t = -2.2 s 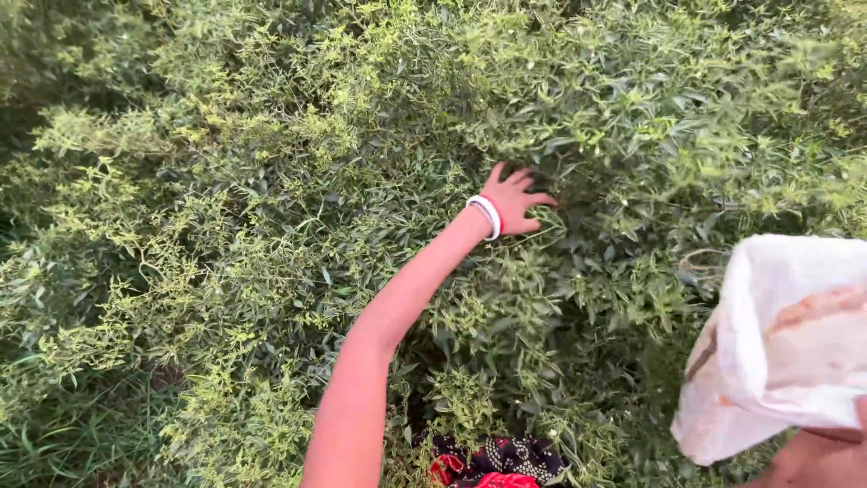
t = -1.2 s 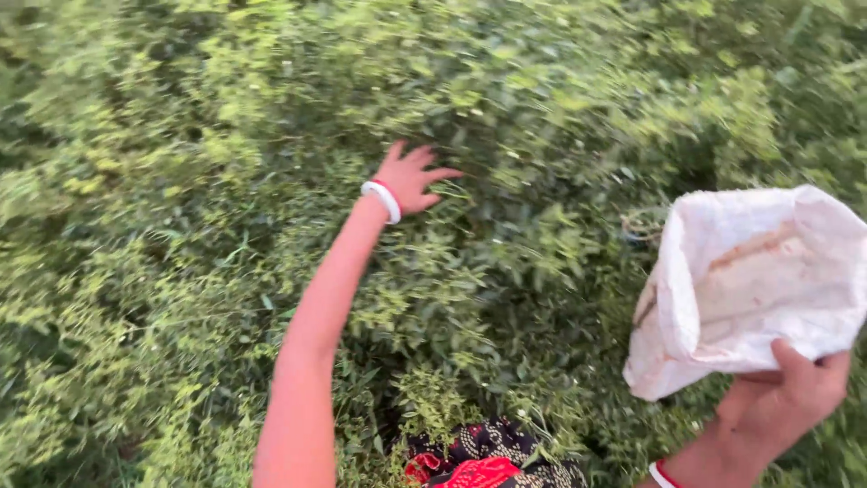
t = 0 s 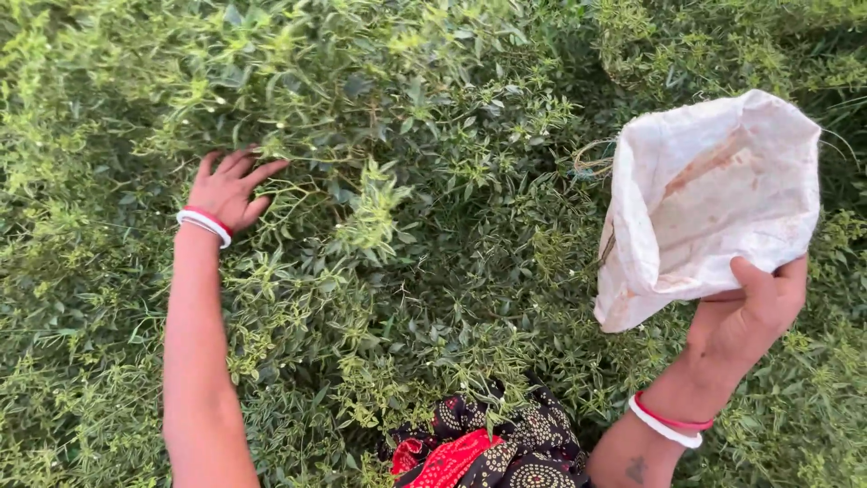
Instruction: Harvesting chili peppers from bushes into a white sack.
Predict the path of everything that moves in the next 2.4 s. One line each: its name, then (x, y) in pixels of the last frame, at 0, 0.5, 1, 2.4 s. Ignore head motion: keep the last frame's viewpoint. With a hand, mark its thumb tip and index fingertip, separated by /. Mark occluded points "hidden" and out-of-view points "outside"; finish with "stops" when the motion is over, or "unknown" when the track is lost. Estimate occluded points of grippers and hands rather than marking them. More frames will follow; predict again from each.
white woven sack: (707, 206) (690, 206) (725, 214) (735, 206)
left hand: (268, 198)/(284, 158) (306, 208)/(323, 167) (326, 215)/(344, 174) (534, 189)/(534, 177)
right hand: (741, 264)/(778, 210) (723, 257)/(757, 210) (763, 267)/(798, 221) (774, 259)/(814, 205)

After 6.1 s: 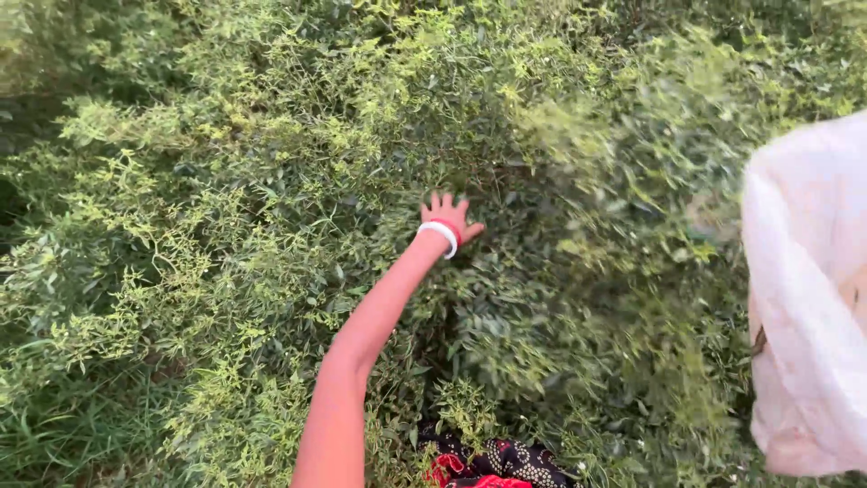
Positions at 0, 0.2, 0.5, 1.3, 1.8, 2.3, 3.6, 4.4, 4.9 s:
white woven sack: hidden hidden (630, 118) (557, 181) (544, 197) (543, 201) (538, 205) (542, 208) (552, 212)
left hand: (483, 224)/(466, 196) (483, 232)/(467, 206) (480, 232)/(466, 207) (480, 213)/(467, 185) (410, 237)/(389, 230) (386, 225)/(369, 219) (425, 296)/(411, 273) (426, 309)/(417, 280) (454, 178)/(450, 161)

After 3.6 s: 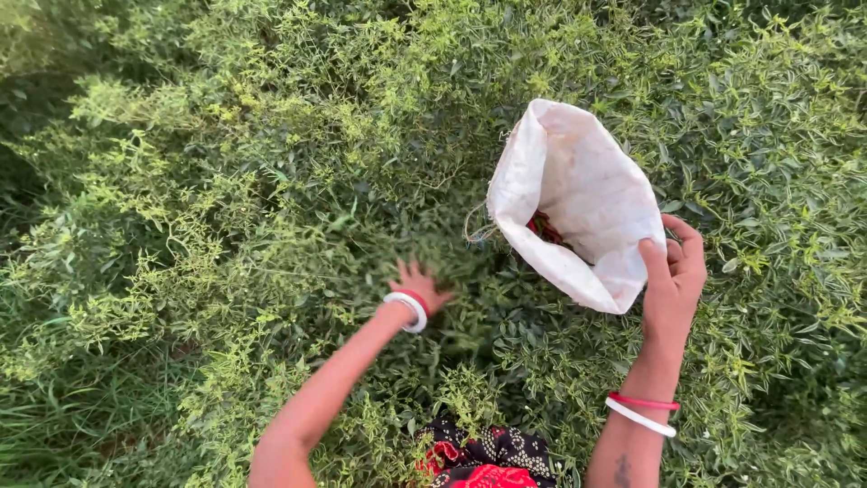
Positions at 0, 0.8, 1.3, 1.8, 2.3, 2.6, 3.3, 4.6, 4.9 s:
white woven sack: (576, 206) (578, 210) (588, 216) (618, 233) (605, 230) (602, 232) (605, 217) (580, 214) (582, 209)
left hand: (448, 293)/(434, 268) (450, 306)/(440, 275) (481, 172)/(477, 153) (451, 155)/(462, 143) (446, 187)/(461, 157) (508, 279)/(511, 242) (509, 300)/(510, 262) (461, 340)/(450, 318) (362, 288)/(348, 274)
right hand: (646, 244)/(662, 220) (652, 246)/(669, 222) (664, 251)/(682, 225) (702, 264)/(721, 243) (689, 258)/(705, 237) (685, 257)/(701, 237) (678, 247)/(692, 225) (650, 243)/(661, 223) (649, 241)/(660, 222)

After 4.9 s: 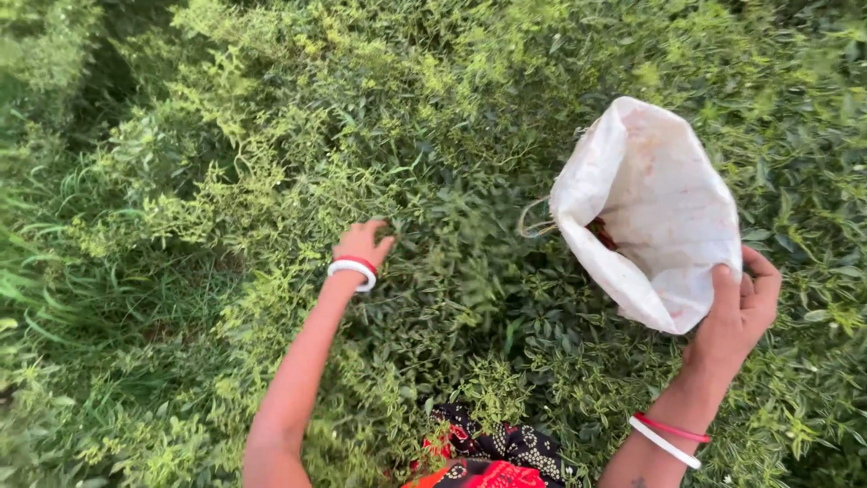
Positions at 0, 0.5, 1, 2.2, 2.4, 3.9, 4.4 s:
white woven sack: (646, 214) (668, 206) (664, 208) (669, 236) (649, 265) (556, 207) (556, 207)
left hand: (394, 245)/(383, 228) (385, 321)/(369, 304) (367, 263)/(353, 252) (572, 106)/(571, 55) (795, 188)/(860, 137) (668, 195)/(705, 172) (682, 203)/(730, 185)
right hand: (721, 267)/(740, 250) (726, 261)/(744, 241) (722, 261)/(737, 241) (750, 292)/(768, 273) (740, 296)/(757, 276) (808, 328)/(861, 309) outside

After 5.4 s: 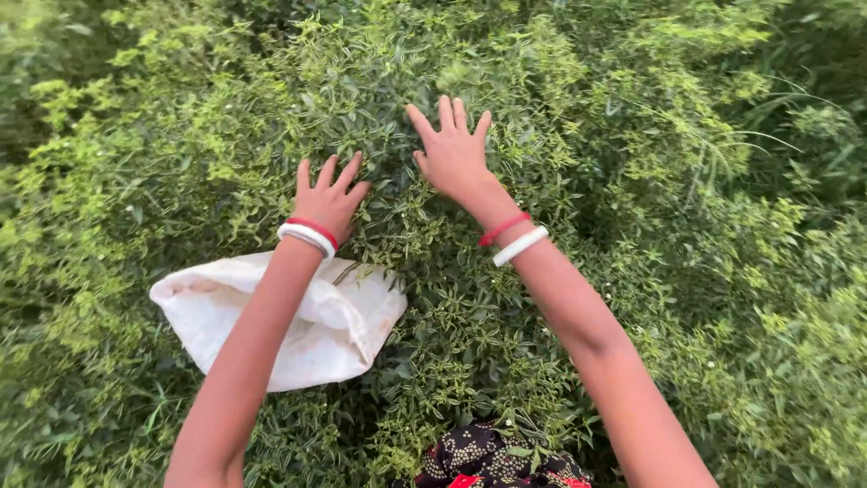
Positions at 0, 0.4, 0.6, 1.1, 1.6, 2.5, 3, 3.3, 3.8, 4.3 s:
white woven sack: (291, 323) (291, 323) (291, 323) (291, 323) (291, 323) (291, 323) (291, 323) (291, 323) (291, 323) (237, 296)
left hand: (350, 220)/(364, 185) (340, 218)/(353, 184) (342, 225)/(353, 186) (345, 221)/(353, 182) (339, 201)/(346, 177) (339, 180)/(328, 142) (258, 156)/(241, 132) (261, 174)/(236, 160) (264, 171)/(237, 151) (204, 128)/(198, 133)
right hand: (418, 159)/(412, 107) (400, 212)/(395, 171) (413, 212)/(415, 175) (407, 217)/(408, 176) (367, 258)/(357, 216) (396, 243)/(390, 203) (294, 192)/(271, 154) (364, 158)/(361, 130) (329, 199)/(320, 164) (257, 301)/(218, 264)

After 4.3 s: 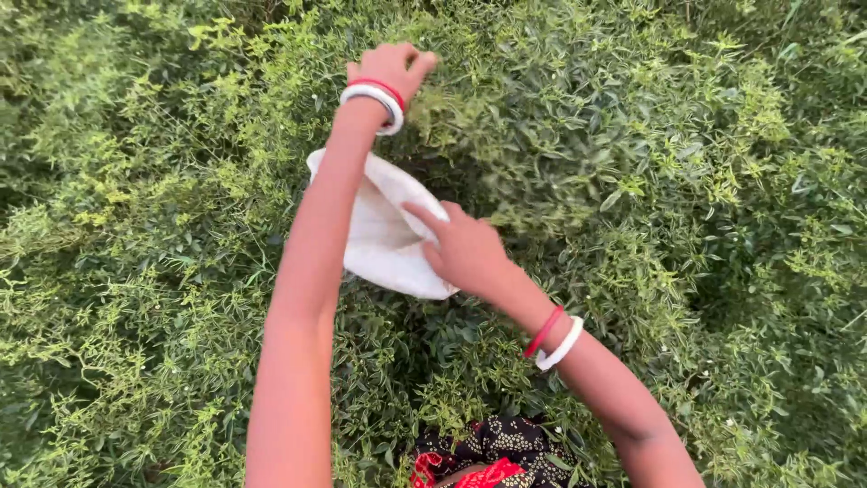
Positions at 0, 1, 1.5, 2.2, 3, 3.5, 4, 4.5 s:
white woven sack: (386, 230) (524, 163) (515, 162) (503, 166) (516, 189) (853, 295) outside (866, 268)
left hand: (431, 68)/(417, 71) (417, 176)/(412, 157) (398, 249)/(399, 223) (460, 184)/(429, 141) (468, 195)/(482, 111) (852, 281)/outside (680, 267)/(699, 240) (498, 156)/(505, 136)
right hand: (424, 246)/(406, 199) (582, 171)/(584, 130) (577, 173)/(579, 133) (563, 178)/(565, 138) (605, 224)/(608, 179) outside outside outside

